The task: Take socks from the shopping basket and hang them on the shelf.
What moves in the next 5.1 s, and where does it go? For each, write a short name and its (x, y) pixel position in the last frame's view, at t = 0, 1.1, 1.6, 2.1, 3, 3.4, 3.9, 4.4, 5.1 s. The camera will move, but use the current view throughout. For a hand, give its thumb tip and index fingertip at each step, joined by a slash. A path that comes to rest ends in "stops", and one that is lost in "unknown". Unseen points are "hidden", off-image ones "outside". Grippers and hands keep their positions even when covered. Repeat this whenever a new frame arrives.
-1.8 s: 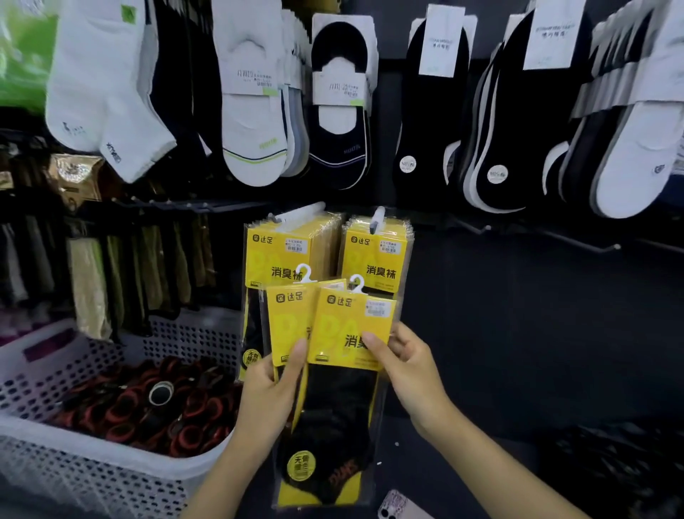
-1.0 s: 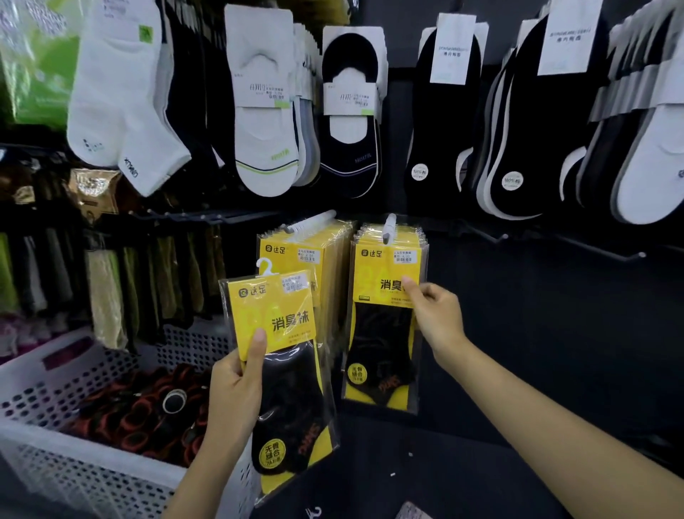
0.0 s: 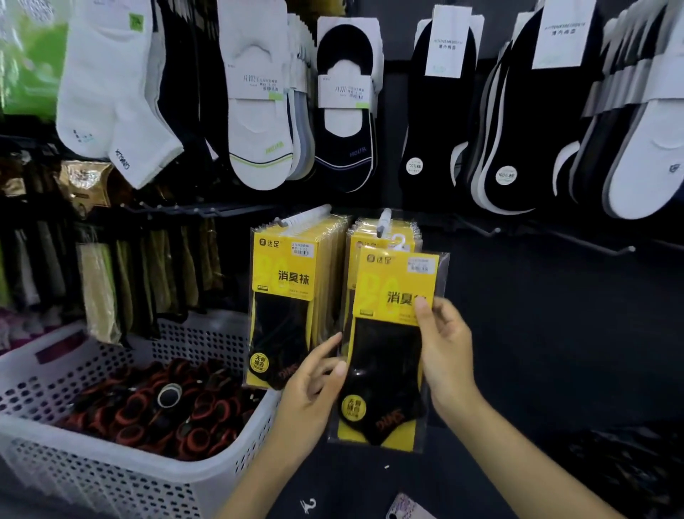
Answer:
yellow pack of black socks with red logo: (387, 348) (371, 325) (371, 325) (371, 325) (371, 325) (371, 325) (371, 325) hidden hidden
yellow pack of black socks with red logo: hidden hidden outside outside outside (415, 384) (358, 379) (394, 360) (380, 304)
yellow pack of black socks: hidden hidden hidden hidden hidden (322, 338) (283, 333) (301, 370) (273, 337)
left hand: (346, 367)/(345, 333) (375, 485)/(352, 448) outside outside (375, 496)/(378, 502) (379, 378)/(378, 358) (322, 367)/(313, 344) (284, 330)/(282, 327) (248, 301)/(250, 295)
right hand: (417, 298)/(406, 301) (438, 463)/(434, 463) outside outside outside (462, 436)/(437, 415) (387, 319)/(384, 299) (418, 281)/(408, 272) (393, 263)/(393, 261)

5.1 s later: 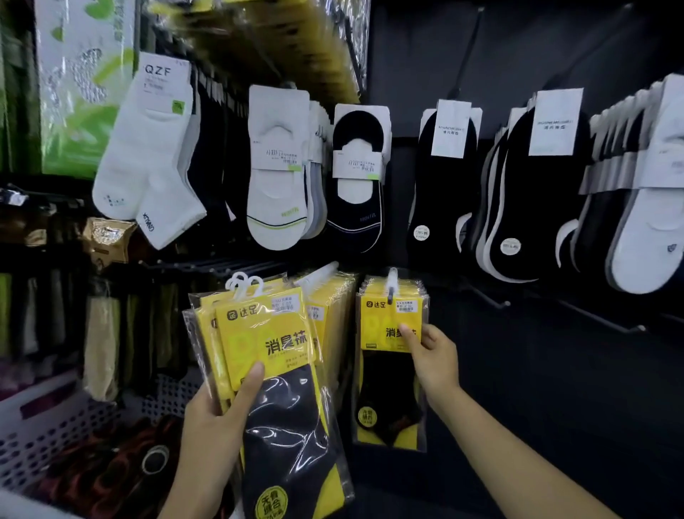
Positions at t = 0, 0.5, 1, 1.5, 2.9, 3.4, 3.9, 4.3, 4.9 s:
yellow pack of black socks with red logo: (389, 369) (396, 319) (396, 319) hidden hidden hidden hidden hidden hidden
yellow pack of black socks: (280, 407) (345, 445) (387, 446) (392, 408) (357, 400) hidden hidden hidden hidden
yellow pack of black socks with red logo: hidden (295, 381) (310, 440) (274, 437) (414, 412) (387, 384) (395, 346) (395, 346) hidden
yellow pack of grey socks: hidden hidden hidden hidden (285, 454) (284, 462) (350, 510) (409, 444) (384, 398)
yellow pack of black socks: hidden hidden hidden hidden (227, 349) (232, 355) (306, 387) (299, 437) (279, 433)
left hand: (260, 370)/(260, 361) (340, 412)/(329, 396) (293, 393)/(312, 392) (240, 377)/(260, 398) (254, 388)/(257, 399) (260, 391)/(266, 408) (340, 432)/(332, 408) (287, 405)/(299, 408) (264, 392)/(261, 441)
right hand: (402, 326)/(402, 324) (368, 386)/(365, 368) (409, 362)/(400, 350) (402, 325)/(397, 322) (426, 337)/(424, 330) (413, 349)/(420, 352) (381, 410)/(375, 405) (433, 362)/(425, 359) (408, 328)/(401, 329)

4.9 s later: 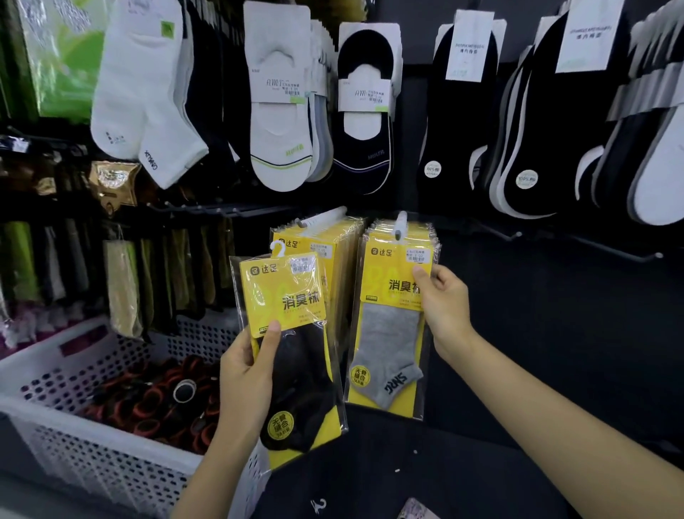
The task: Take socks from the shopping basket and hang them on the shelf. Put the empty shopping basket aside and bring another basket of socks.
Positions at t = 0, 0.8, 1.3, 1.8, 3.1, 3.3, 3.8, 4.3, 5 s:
yellow pack of grey socks: (391, 326) (403, 264) hidden hidden hidden hidden hidden hidden hidden
yellow pack of black socks: (292, 358) (371, 393) (398, 341) (393, 321) (389, 327) stops
left hand: (276, 321)/(276, 362) (365, 355)/(369, 338) (373, 317)/(357, 286) (380, 338)/(357, 309) outside outside outside outside outside
right hand: (416, 264)/(409, 265) (401, 338)/(391, 328) (420, 283)/(412, 279) (425, 319)/(426, 322) outside outside outside outside outside

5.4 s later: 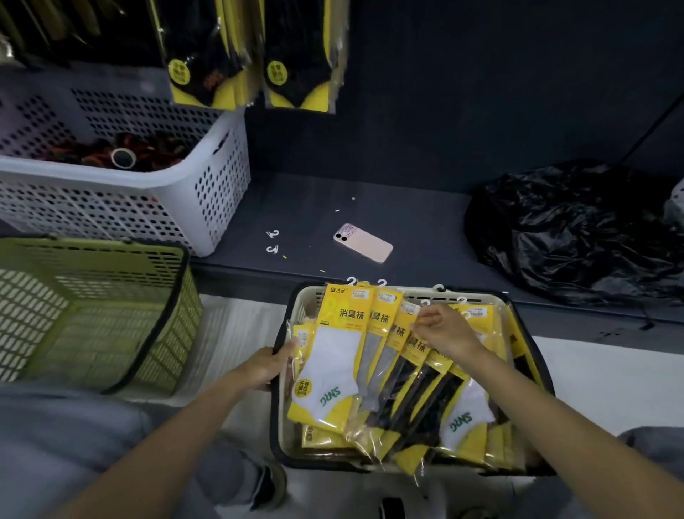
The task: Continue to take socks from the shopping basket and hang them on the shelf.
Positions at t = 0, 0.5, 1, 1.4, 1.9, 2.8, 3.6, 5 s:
beige shopping basket of socks: (406, 380) (521, 252) stops
yellow pack of grey socks: (393, 353) (374, 344) (430, 281) (461, 187) outside outside hidden hidden
yellow pack of grey socks: (375, 342) (375, 342) (412, 274) (418, 110) outside (398, 3) outside hidden
yellow pack of white socks: (333, 358) (321, 364) (374, 305) (353, 191) (305, 24) (339, 86) (304, 86) (405, 40)
left hand: (296, 336)/(297, 369) (337, 322)/(317, 289) (373, 262)/(366, 257) (347, 125)/(337, 115) outside (327, 6)/(320, 2) outside outside
right hand: (409, 324)/(416, 315) (363, 315)/(375, 314) (410, 257)/(405, 252) (478, 133)/(476, 116) outside outside outside outside

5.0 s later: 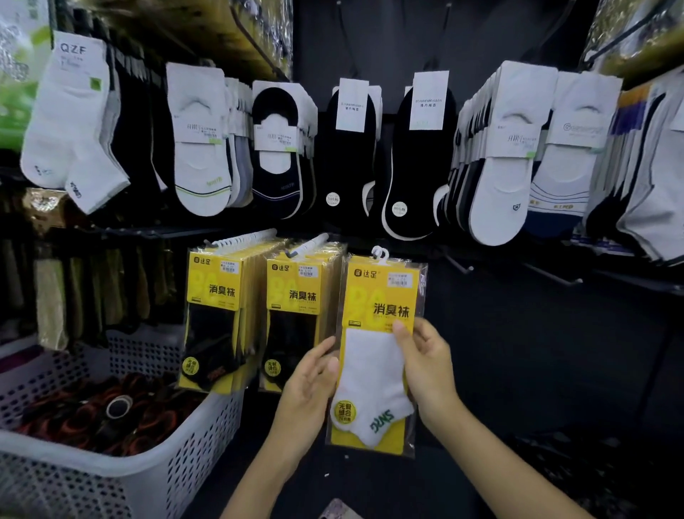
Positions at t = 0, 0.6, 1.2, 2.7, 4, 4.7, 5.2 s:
yellow pack of white socks: (376, 355) (370, 343) (369, 310) (369, 310) hidden hidden hidden
yellow pack of black socks: hidden hidden outside (424, 440) (374, 297) hidden hidden
yellow pack of black socks: hidden hidden outside (338, 351) (347, 349) (383, 349) (376, 321)
yellow pack of black socks: hidden hidden outside (300, 409) (313, 415) (287, 406) (301, 409)
left hand: (342, 365)/(339, 335) (333, 375)/(337, 359) outside (300, 369)/(291, 357) (311, 369)/(302, 356) (284, 362)/(271, 353) (297, 365)/(287, 356)
right hand: (393, 320)/(388, 320) (385, 317)/(384, 334) outside (432, 360)/(422, 356) (353, 338)/(335, 340) (394, 298)/(386, 296) (401, 323)/(411, 329)

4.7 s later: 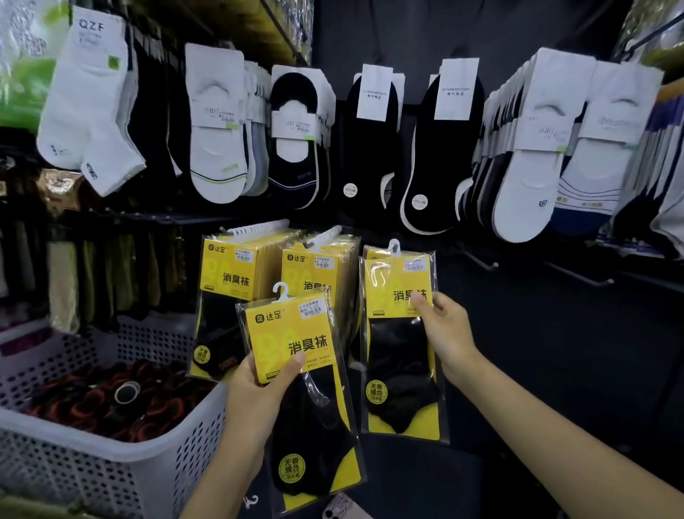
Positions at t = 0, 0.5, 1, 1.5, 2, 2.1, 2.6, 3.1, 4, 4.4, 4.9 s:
yellow pack of black socks: (401, 345) (391, 316) (398, 268) hidden hidden hidden hidden hidden hidden hidden hidden
yellow pack of black socks: (302, 398) (316, 402) (396, 380) (392, 345) (386, 329) (386, 329) (386, 329) (386, 329) (386, 329) (386, 329) hidden
yellow pack of white socks: hidden hidden hidden hidden hidden hidden outside outside (393, 419) (402, 369) (386, 325)
bunch of yellow packs of dark socks: hidden hidden hidden hidden hidden hidden outside outside (370, 339) (301, 349) (295, 338)
left hand: (301, 354)/(288, 344) (313, 357)/(303, 348) (376, 369)/(358, 336) (369, 363)/(357, 332) (371, 452)/(359, 430) (392, 517)/(379, 492) outside outside (386, 353)/(381, 349) (282, 291)/(274, 324) (273, 285)/(259, 322)
right hand: (414, 292)/(405, 290) (418, 319)/(427, 325) (419, 331)/(413, 329) (415, 296)/(407, 307) (440, 415)/(444, 408) (456, 497)/(459, 484) outside outside (435, 351)/(435, 345) (431, 298)/(427, 295) (404, 275)/(405, 279)

